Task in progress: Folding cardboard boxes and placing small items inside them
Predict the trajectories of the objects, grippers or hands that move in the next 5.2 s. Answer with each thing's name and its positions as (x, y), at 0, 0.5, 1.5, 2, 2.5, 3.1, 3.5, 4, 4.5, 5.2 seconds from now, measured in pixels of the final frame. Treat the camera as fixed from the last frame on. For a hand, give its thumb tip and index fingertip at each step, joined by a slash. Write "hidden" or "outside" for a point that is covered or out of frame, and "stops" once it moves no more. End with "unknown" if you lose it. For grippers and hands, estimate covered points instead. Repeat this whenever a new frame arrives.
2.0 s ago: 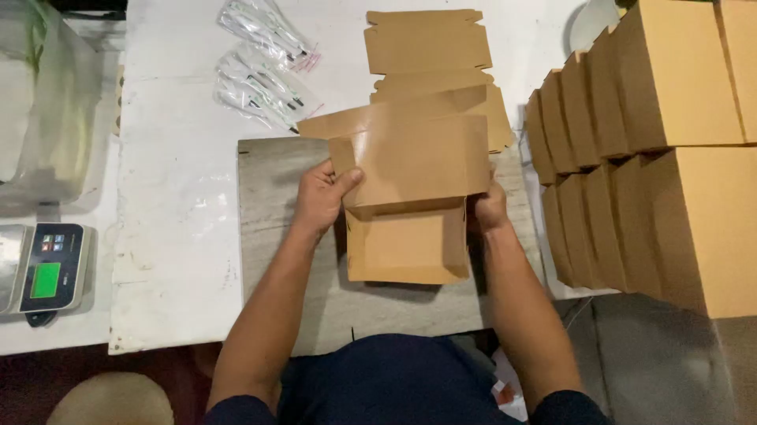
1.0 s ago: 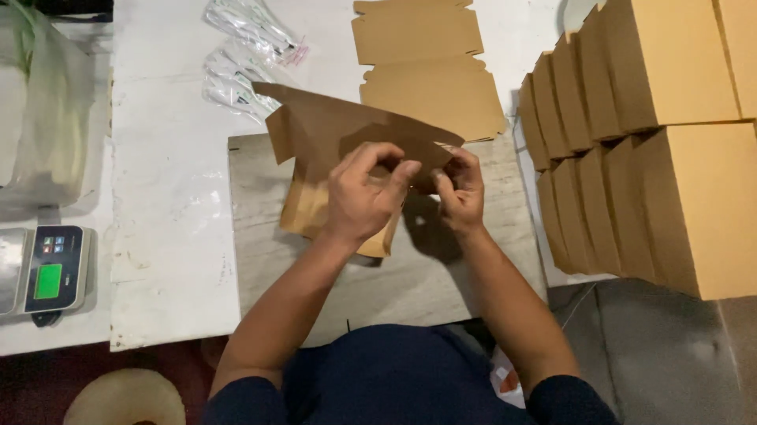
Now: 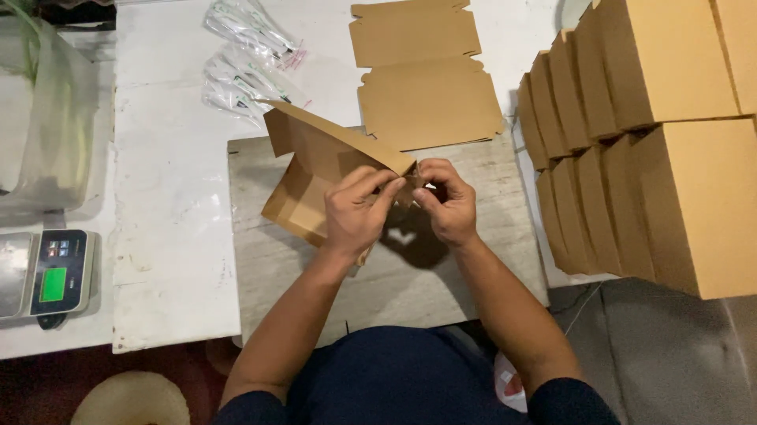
brown cardboard box with hinged lid: (335, 177) (334, 180) (343, 171) (406, 194) (441, 168) (463, 169) (467, 170) (468, 172) (467, 175) (428, 178)
left hand: (403, 179)/(400, 182) (403, 181)/(400, 182) (413, 189)/(413, 187) (341, 156)/(316, 132) (381, 171)/(384, 160) (403, 182)/(404, 173) (411, 184)/(409, 180) (413, 187)/(412, 184) (417, 186)/(417, 179) (386, 168)/(380, 148)
right hand: (415, 188)/(421, 179) (408, 194)/(418, 180) (400, 207)/(416, 170) (476, 167)/(492, 157) (436, 189)/(441, 176) (438, 175)/(448, 170) (426, 182)/(436, 180) (421, 185)/(430, 185) (426, 187)/(430, 184) (424, 193)/(440, 163)

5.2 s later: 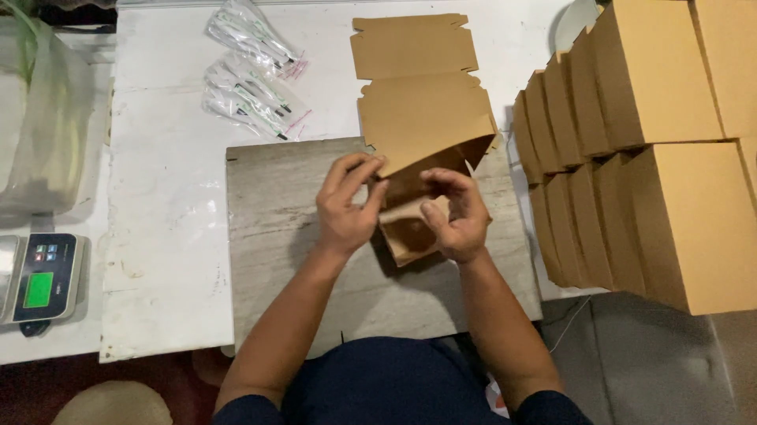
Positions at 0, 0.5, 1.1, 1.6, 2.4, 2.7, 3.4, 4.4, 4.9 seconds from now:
brown cardboard box with hinged lid: (428, 189) (402, 144) (435, 155) (446, 157) (421, 144) (415, 145) (427, 158) (405, 166) (395, 192)
left hand: (387, 177)/(382, 158) (325, 163)/(311, 139) (394, 206)/(381, 156) (417, 224)/(414, 178) (413, 216)/(391, 165) (414, 213)/(401, 170) (385, 201)/(374, 155) (352, 168)/(345, 144) (356, 190)/(342, 145)
right hand: (423, 203)/(440, 174) (479, 172)/(489, 144) (460, 181)/(502, 135) (458, 174)/(493, 155) (407, 208)/(411, 195) (427, 211)/(424, 164) (476, 179)/(493, 149) (466, 199)/(475, 143) (447, 179)/(448, 157)

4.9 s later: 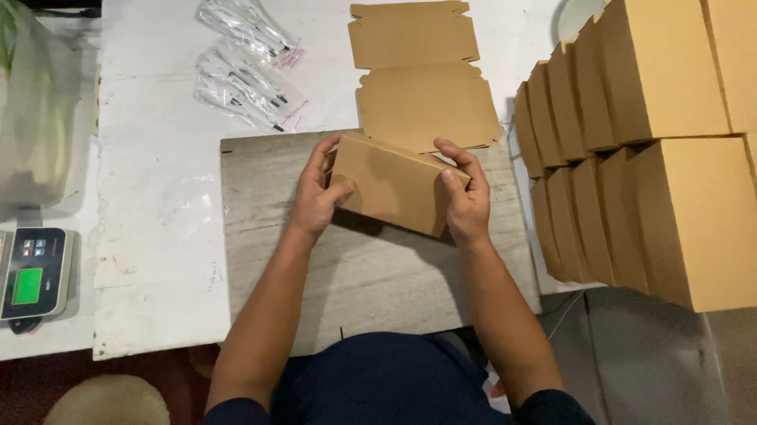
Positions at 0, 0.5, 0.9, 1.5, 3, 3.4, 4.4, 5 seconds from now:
brown cardboard box with hinged lid: (394, 185) (385, 182) (387, 183) (380, 176) (389, 174) (390, 171) (395, 157) (399, 165)
left hand: (354, 183)/(339, 136) (339, 159)/(333, 135) (340, 159)/(338, 140) (326, 153)/(331, 139) (332, 155)/(329, 138) (330, 157)/(325, 128) (325, 151)/(339, 133) (374, 215)/(318, 122)
right hand: (447, 172)/(448, 149) (439, 174)/(451, 138) (430, 173)/(438, 139) (437, 173)/(459, 130) (442, 171)/(455, 135) (450, 173)/(460, 142) (454, 172)/(469, 130) (461, 165)/(467, 134)

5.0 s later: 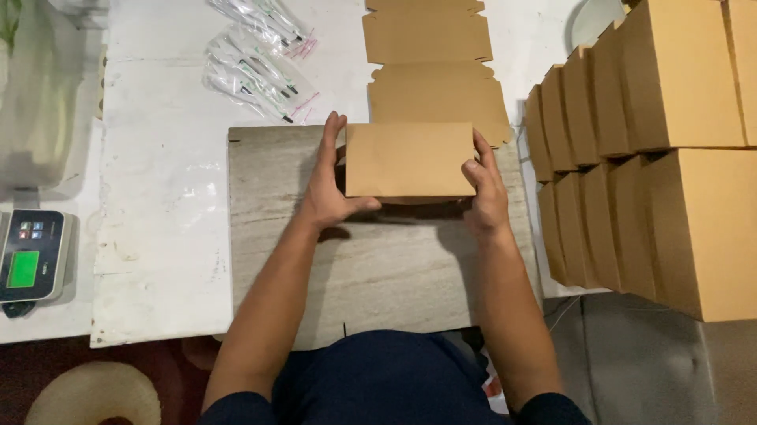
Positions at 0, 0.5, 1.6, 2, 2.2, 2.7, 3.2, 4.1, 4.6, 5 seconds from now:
brown cardboard box with hinged lid: (409, 161) (417, 155) (392, 148) (389, 174) (382, 171) (398, 157) (396, 153) (397, 147) (393, 143) (387, 145)
clear plastic cutlery packet: (246, 96) (246, 96) (246, 96) (246, 96) (246, 96) (246, 96) (246, 96) (246, 96) (241, 88) (219, 72)
left hand: (383, 210)/(330, 113) (386, 212)/(368, 138) (352, 99)/(343, 95) (368, 142)/(361, 120) (352, 133)/(348, 120) (358, 92)/(341, 91) (273, 108)/(272, 100) (221, 75)/(206, 61) (207, 75)/(207, 68) (200, 68)/(194, 60)
right hand: (472, 164)/(479, 133) (451, 208)/(485, 125) (454, 240)/(459, 148) (426, 245)/(441, 161) (422, 233)/(439, 155) (450, 229)/(462, 162) (457, 229)/(464, 166) (474, 218)/(470, 162) (472, 215)/(463, 160) (455, 215)/(455, 162)

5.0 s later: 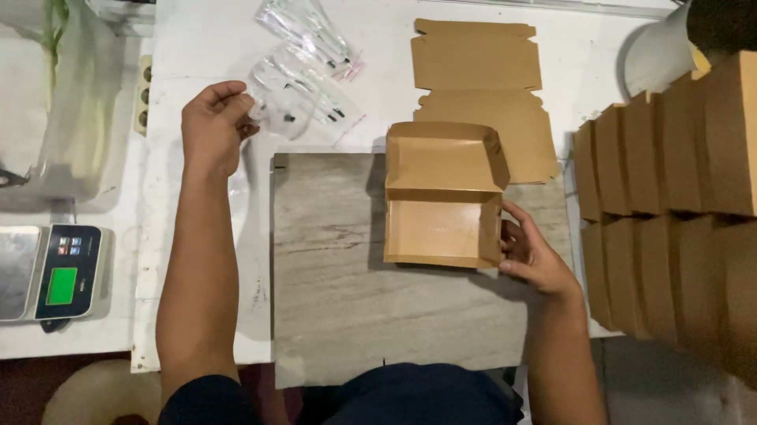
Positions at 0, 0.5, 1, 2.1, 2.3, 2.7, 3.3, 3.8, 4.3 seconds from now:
brown cardboard box with hinged lid: (445, 195) (464, 204) stops
clear plastic cutlery packet: (276, 111) (451, 199) (501, 211) (526, 196) (523, 196) (522, 196) (503, 208) (491, 206) (483, 207)
left hand: (249, 98)/(243, 90) (430, 142)/(427, 127) (499, 151)/(485, 116) (468, 233)/(481, 211) (466, 227)/(478, 208) (463, 222)/(475, 213) (434, 216)/(446, 214) (435, 207)/(437, 198) (428, 193)/(429, 189)
right hand: (503, 262)/(500, 202) (547, 234)/(551, 208) (489, 217)/(485, 208) (508, 193)/(506, 169) (503, 196)/(501, 175) (488, 203)/(489, 186) (533, 194)/(543, 181) (526, 198)/(532, 190) (530, 195)/(526, 194)

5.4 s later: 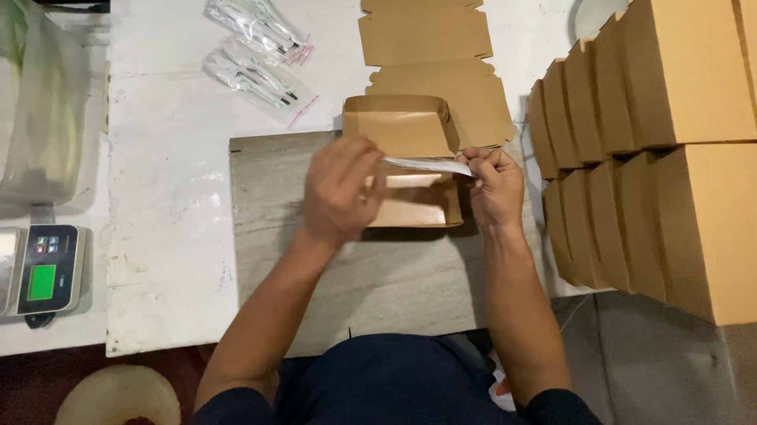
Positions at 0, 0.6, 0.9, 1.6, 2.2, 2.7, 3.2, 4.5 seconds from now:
brown cardboard box with hinged lid: (401, 162) (401, 162) (401, 162) (401, 162) (401, 162) (400, 165) (388, 164) (422, 163)
clear plastic cutlery packet: (426, 166) (430, 174) (428, 169) (423, 169) (409, 191) (410, 195) (402, 190) hidden
left hand: (384, 170)/(383, 156) (393, 174)/(401, 170) (390, 176)/(396, 169) (374, 177)/(379, 164) (368, 205)/(370, 196) (374, 212)/(369, 216) (325, 125)/(302, 133) (376, 207)/(392, 173)
right hand: (469, 163)/(482, 176) (464, 165)/(477, 158) (444, 176)/(453, 152) (471, 153)/(467, 164) (443, 166)/(461, 170) (448, 164)/(464, 163) (436, 218)/(455, 136) (433, 195)/(451, 159)

